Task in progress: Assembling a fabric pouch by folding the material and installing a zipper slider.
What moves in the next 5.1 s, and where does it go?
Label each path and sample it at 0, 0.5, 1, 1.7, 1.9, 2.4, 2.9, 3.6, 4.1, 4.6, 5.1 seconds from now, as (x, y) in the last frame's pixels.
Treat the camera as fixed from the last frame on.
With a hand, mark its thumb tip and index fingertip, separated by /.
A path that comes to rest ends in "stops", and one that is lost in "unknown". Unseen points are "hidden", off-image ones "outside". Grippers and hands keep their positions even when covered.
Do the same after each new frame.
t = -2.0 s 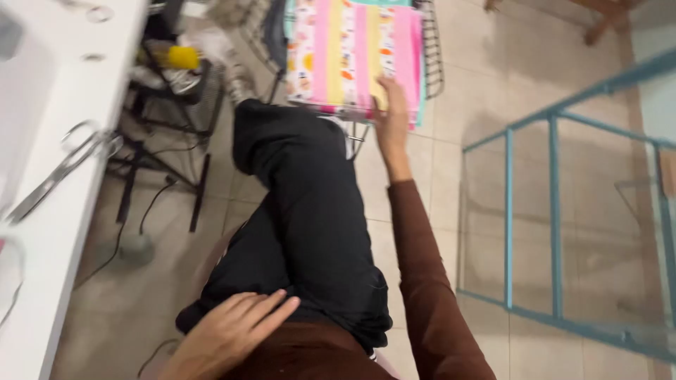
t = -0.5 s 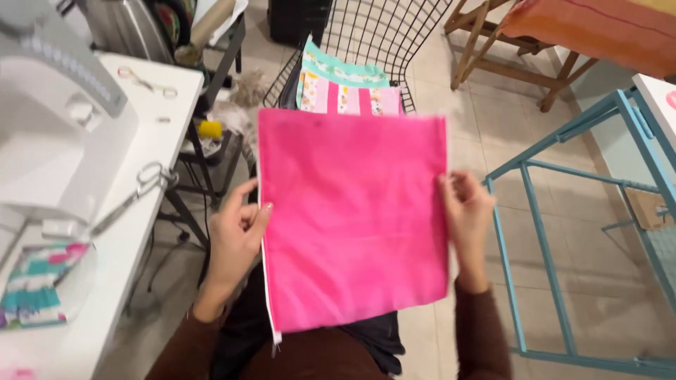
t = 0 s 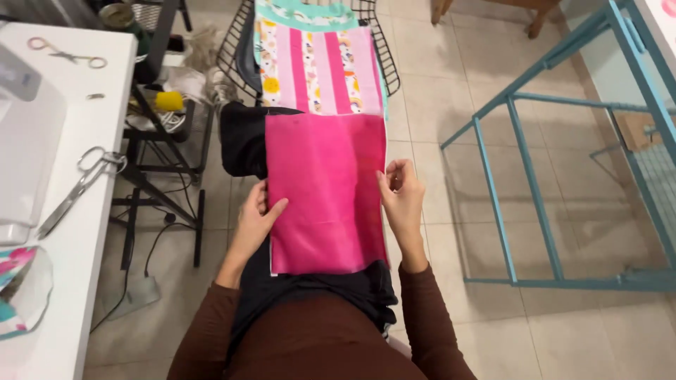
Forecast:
pink and yellow striped fabric pouch panel: (325, 194) (320, 206) (322, 210) (312, 210) (314, 209) (331, 207) (322, 209) (326, 215) (320, 202) (323, 201) (324, 199)
left hand: (288, 200)/(275, 179) (287, 224)/(276, 185) (322, 203)/(332, 187) (308, 198)/(301, 170) (311, 198)/(305, 177) (316, 196)/(313, 171) (318, 200)/(319, 176) (325, 199)/(330, 181) (329, 198)/(325, 175) (334, 204)/(325, 177) (336, 203)/(328, 172)
right hand: (381, 172)/(391, 172) (364, 194)/(371, 188) (333, 204)/(331, 199) (315, 229)/(307, 217) (335, 214)/(328, 205) (352, 209)/(370, 169) (336, 212)/(327, 179) (336, 213)/(329, 185) (333, 228)/(330, 203) (345, 260)/(330, 255) (343, 262)/(328, 253)

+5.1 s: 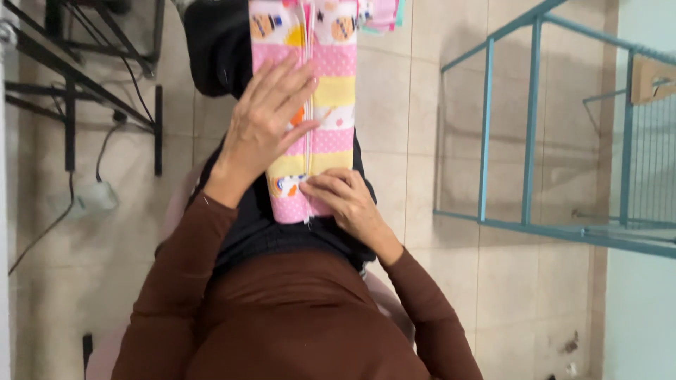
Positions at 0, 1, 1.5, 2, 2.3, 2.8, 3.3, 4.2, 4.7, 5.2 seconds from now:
pink and yellow striped fabric pouch panel: (306, 113) (310, 123) (307, 126) (309, 125) (309, 120) (317, 127) (313, 132) (305, 137) (303, 134) (283, 145)
left hand: (322, 122)/(318, 76) (320, 122)/(318, 82) (304, 61)/(287, 5) (311, 54)/(289, 46) (312, 49)/(296, 22) (328, 67)/(301, 44) (318, 74)/(297, 52) (316, 88)/(291, 75) (309, 74)/(298, 62) (285, 50)/(288, 40)
right hand: (320, 195)/(303, 183) (299, 34)/(342, 28) (309, 45)/(306, 45) (312, 40)/(310, 38) (304, 27)/(311, 25) (325, 179)/(327, 175) (334, 211)/(340, 192) (310, 66)/(312, 52) (304, 57)/(307, 42) (249, 25)/outside

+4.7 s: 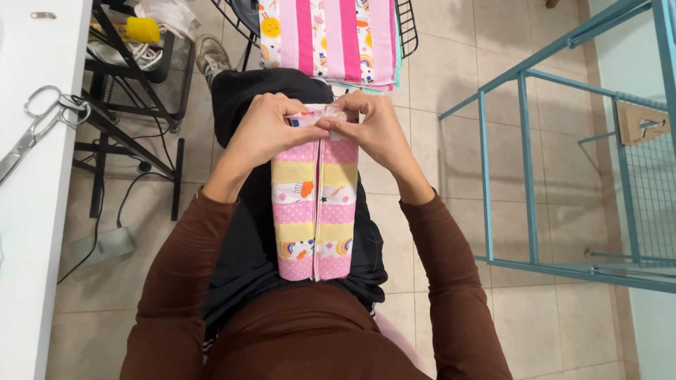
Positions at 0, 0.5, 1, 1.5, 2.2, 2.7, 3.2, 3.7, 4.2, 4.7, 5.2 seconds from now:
pink and yellow striped fabric pouch panel: (316, 190) (296, 198) (327, 211) (318, 223) (333, 222) (310, 200) (316, 203) (315, 210) (323, 202) stops
small metal zipper slider: hidden hidden hidden hidden hidden (191, 158) (245, 198) (360, 135) (365, 126) (376, 147) (365, 158)
left hand: (323, 139)/(314, 128) (302, 117)/(305, 109) (228, 64)/(208, 69) (68, 156)/(45, 159) (161, 74)/(134, 68) (318, 124)/(300, 111) (334, 144)/(320, 128) (329, 142)/(319, 130) (343, 159)/(337, 148) (344, 168)/(338, 162) (346, 164)/(337, 160)
right hand: (320, 126)/(322, 115) (278, 105)/(289, 70) outside (40, 203)/(53, 211) outside (195, 173)/(184, 142) (254, 197)/(249, 186) (363, 139)/(370, 131) (364, 130)/(367, 121) (376, 151)/(383, 144) (370, 164)/(370, 158)

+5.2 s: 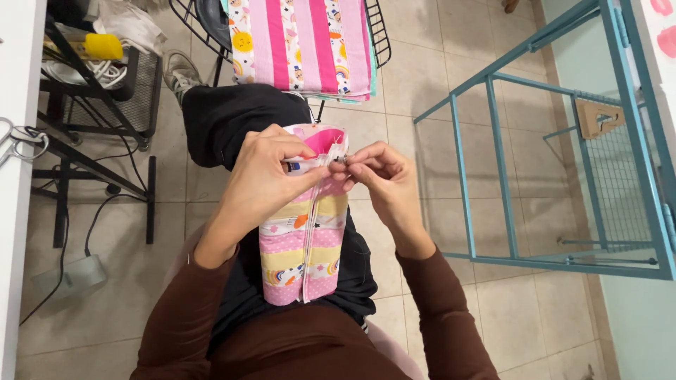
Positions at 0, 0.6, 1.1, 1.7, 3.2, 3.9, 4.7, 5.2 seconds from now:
pink and yellow striped fabric pouch panel: (305, 216) (310, 213) (309, 219) (309, 224) (310, 229) (320, 225) (322, 219) (323, 220)
small metal zipper slider: (345, 160) (348, 174) (365, 167) (357, 170) (354, 172) (364, 168) (368, 171) (368, 176)
left hand: (325, 171)/(315, 168) (323, 173)/(315, 169) (333, 189)/(325, 185) (347, 197)/(330, 199) (354, 200)/(335, 199) (347, 188)/(333, 193) (344, 186)/(341, 179) (344, 187)/(340, 183)
right hand: (351, 165)/(350, 159) (352, 177)/(354, 174) (360, 172)/(372, 174) (359, 167)/(359, 131) (359, 176)/(348, 164) (369, 173)/(373, 160) (370, 173)/(373, 171) (369, 177)/(382, 164)

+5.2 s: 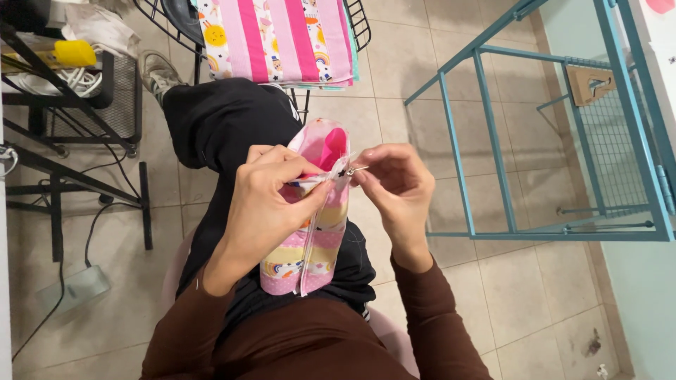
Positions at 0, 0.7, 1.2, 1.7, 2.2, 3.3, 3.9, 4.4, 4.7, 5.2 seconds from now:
pink and yellow striped fabric pouch panel: (311, 220) (310, 225) (310, 226) (309, 227) (310, 226) (309, 212) (309, 212) (309, 212) (277, 210) (293, 202)
small metal zipper slider: (352, 171) (347, 165) (347, 165) (345, 165) (347, 166) (320, 144) (325, 148) hidden hidden hidden
left hand: (328, 184)/(324, 181) (336, 188)/(326, 190) (332, 190)/(321, 193) (334, 190)/(324, 194) (334, 188)/(323, 194) (320, 147)/(326, 133) (325, 147)/(329, 142) (276, 152)/(269, 147) (267, 171)/(262, 165) (277, 177)/(274, 174)
right hand: (352, 171)/(364, 157) (358, 159)/(368, 159) (356, 157)/(364, 153) (350, 160)/(359, 154) (349, 161)/(356, 159) (326, 142)/(338, 132) (326, 147)/(333, 138) (346, 81)/(342, 85) (296, 144)/(288, 145) (290, 139)/(299, 131)

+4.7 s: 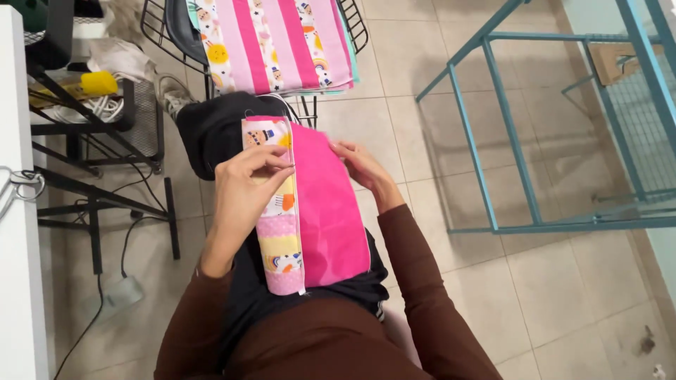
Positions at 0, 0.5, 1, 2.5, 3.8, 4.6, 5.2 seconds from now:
pink and yellow striped fabric pouch panel: (304, 207) (309, 195) (305, 202) (301, 199) (305, 201) (300, 205) (274, 205)
left hand: (294, 169)/(289, 163) (304, 175)/(300, 173) (295, 168)/(298, 169) (292, 173)/(289, 176) (292, 179)/(289, 181) (289, 181)/(287, 182) (286, 181)/(282, 184)
right hand: (328, 146)/(322, 146) (319, 139)/(326, 132) (298, 131)/(293, 103) (294, 127)/(294, 116) (299, 127)/(298, 119) (272, 141)/(275, 133) (283, 132)/(286, 129)

